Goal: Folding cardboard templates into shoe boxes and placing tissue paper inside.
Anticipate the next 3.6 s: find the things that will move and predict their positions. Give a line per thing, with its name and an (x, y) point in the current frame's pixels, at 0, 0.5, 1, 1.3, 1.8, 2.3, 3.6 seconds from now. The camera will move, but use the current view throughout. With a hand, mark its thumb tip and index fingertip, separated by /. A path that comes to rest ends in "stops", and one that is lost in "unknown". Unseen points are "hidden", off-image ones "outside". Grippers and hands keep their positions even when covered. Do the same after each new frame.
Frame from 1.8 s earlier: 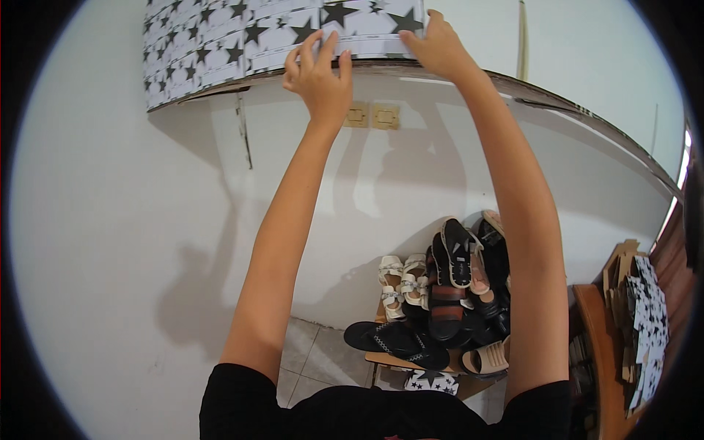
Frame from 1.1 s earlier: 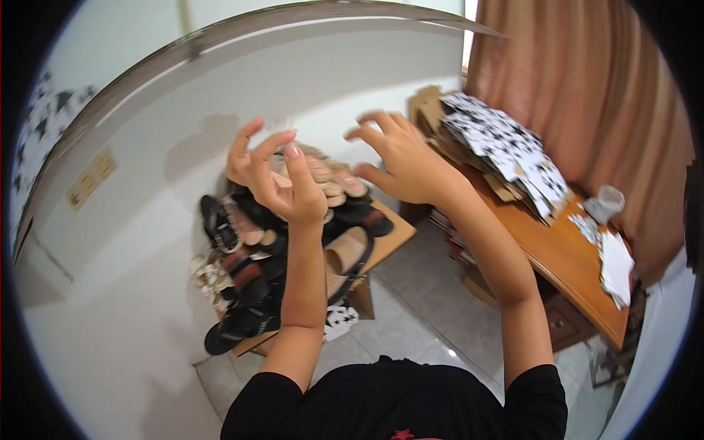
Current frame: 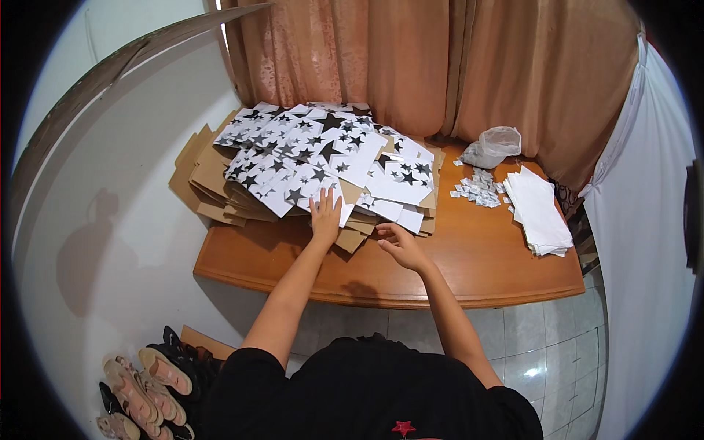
star-patterned shoe box: (328, 163) (358, 146) (477, 164) (500, 190) (506, 225) (508, 234) (503, 245)
left hand: (333, 217)/(337, 198) (342, 158)/(339, 160) (442, 176)/(437, 172) (437, 200)/(435, 195) (417, 256)/(417, 254) (427, 247)/(413, 234) (472, 280)/(451, 235)
right hand: (381, 242)/(379, 228) (420, 220)/(418, 209) (507, 207)/(522, 203) (529, 228)/(528, 226) (541, 252)/(538, 251) (538, 257)/(539, 251) (518, 266)/(517, 245)

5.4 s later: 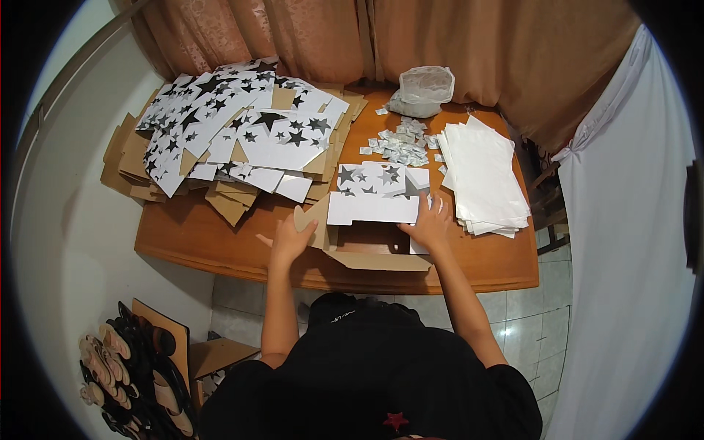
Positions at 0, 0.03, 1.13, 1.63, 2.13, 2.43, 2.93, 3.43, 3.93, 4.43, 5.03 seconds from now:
star-patterned shoe box: (374, 220) (374, 220) (380, 219) (382, 217) (382, 218) (382, 218) (380, 217) (366, 185) (376, 190) (385, 204) (383, 203)
left hand: (319, 222)/(297, 210) (322, 222)/(302, 212) (353, 279)/(356, 250) (355, 219)/(335, 201) (355, 226)/(338, 204) (345, 223)/(326, 207) (334, 237)/(330, 238) (346, 217)/(308, 184) (401, 255)/(413, 244) (376, 230)/(377, 214) (333, 224)/(327, 206)
right hand: (402, 227)/(425, 193) (402, 227)/(425, 193) (403, 215)/(426, 195) (406, 216)/(425, 197) (405, 226)/(422, 197) (404, 227)/(422, 197) (408, 226)/(427, 197) (417, 218)/(428, 198) (429, 205)/(426, 203) (436, 204)/(435, 201) (436, 181)/(444, 178)

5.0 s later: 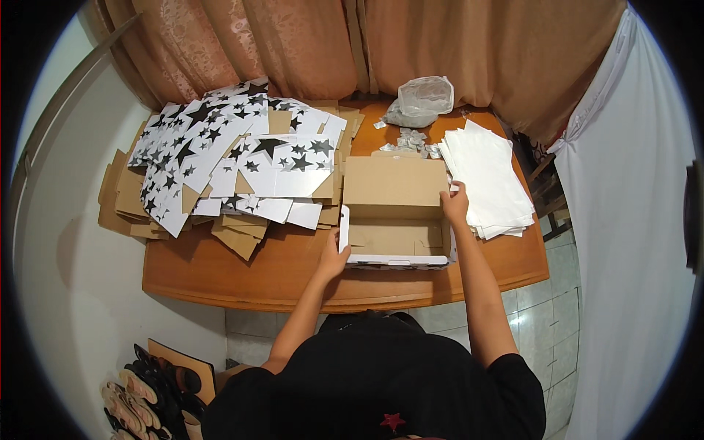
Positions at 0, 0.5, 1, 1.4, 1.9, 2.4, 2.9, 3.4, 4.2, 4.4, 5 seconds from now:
white tissue paper sheet: (487, 176) (487, 176) (488, 177) (494, 179) (480, 182) (401, 210) (400, 211) (394, 208) stops
left hand: (349, 245)/(340, 227) (372, 236)/(359, 208) (466, 219)/(464, 200) (479, 201)/(471, 204) (452, 191)/(453, 182) (368, 223)/(360, 207) (395, 234)/(393, 217) (416, 255)/(406, 254) (386, 221)/(386, 190) (392, 222)/(396, 196) (354, 190)/(342, 179)
right hand: (445, 191)/(452, 186) (452, 193)/(454, 188) (477, 222)/(483, 213) (494, 206)/(494, 209) (482, 217)/(488, 205) (443, 217)/(442, 201) (422, 199)/(424, 185) (404, 200)/(403, 180) (430, 205)/(435, 205) stops

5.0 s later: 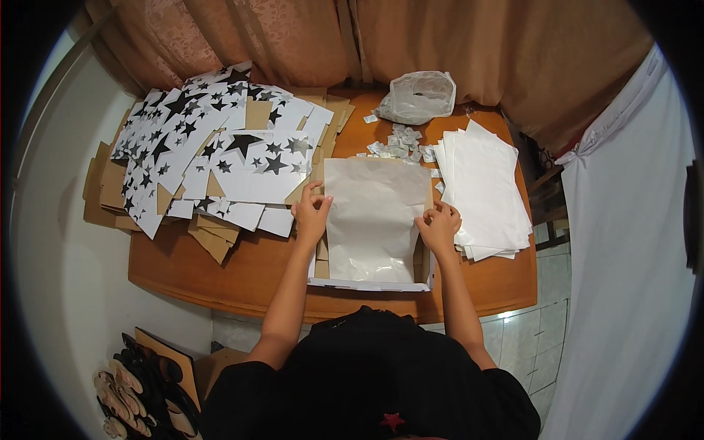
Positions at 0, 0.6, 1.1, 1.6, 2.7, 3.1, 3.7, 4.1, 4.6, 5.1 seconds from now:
white tissue paper sheet: (374, 220) (377, 212) (376, 214) (375, 216) (371, 249) (371, 265) (363, 256) (366, 261) (372, 260) (372, 260)
small silica gel packet: hidden hidden (410, 147) (446, 174) (377, 255) hidden hidden hidden hidden hidden
left hand: (329, 199)/(317, 185) (398, 208)/(392, 181) unknown
right hand: (417, 220)/(424, 220) (411, 151)/(412, 142) (412, 147)/(409, 144) (448, 176)/(447, 168) (425, 213)/(423, 211) (432, 222)/(429, 219) (396, 254)/(396, 243) (398, 234)/(401, 218) (460, 206)/(437, 203) (459, 236)/(440, 233)

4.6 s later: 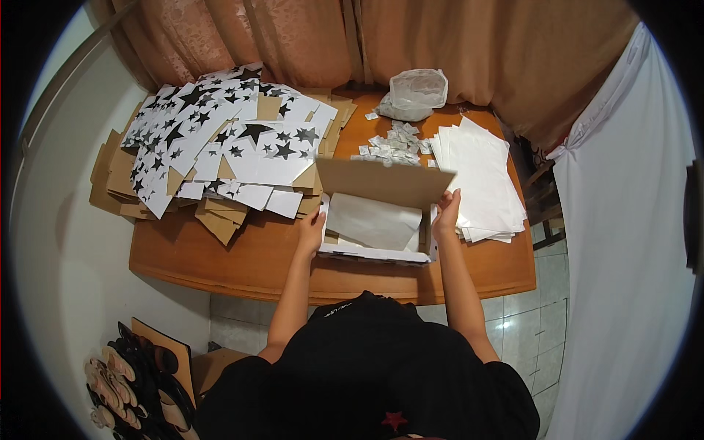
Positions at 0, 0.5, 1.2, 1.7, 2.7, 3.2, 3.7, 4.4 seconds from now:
left hand: (323, 211)/(324, 205) (334, 236)/(331, 230) (367, 263)/(374, 247) (365, 259)/(374, 245) (359, 234)/(364, 222) (376, 237)/(370, 223) (377, 235)/(373, 223) (376, 230)/(373, 224)
right hand: (457, 190)/(436, 189) (458, 212)/(440, 212) (408, 242)/(416, 225) (409, 239)/(415, 225) (409, 244)/(412, 230) (387, 237)/(391, 232) (385, 234)/(389, 230) (410, 205)/(420, 190)

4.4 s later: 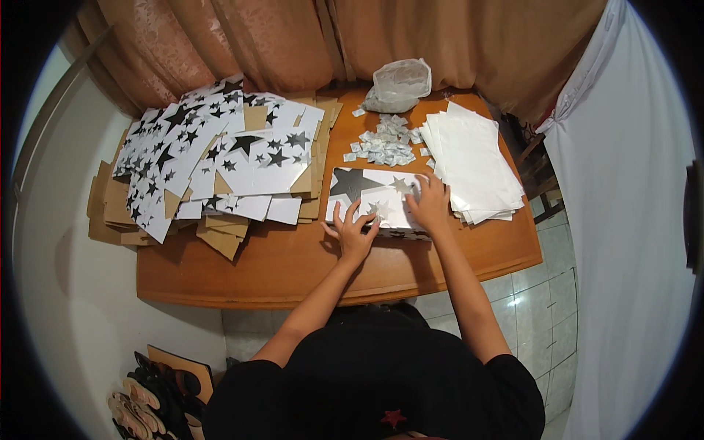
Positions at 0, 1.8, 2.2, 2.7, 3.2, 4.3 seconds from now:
left hand: (378, 225)/(374, 219) outside unknown
right hand: (409, 195)/(417, 180) outside unknown

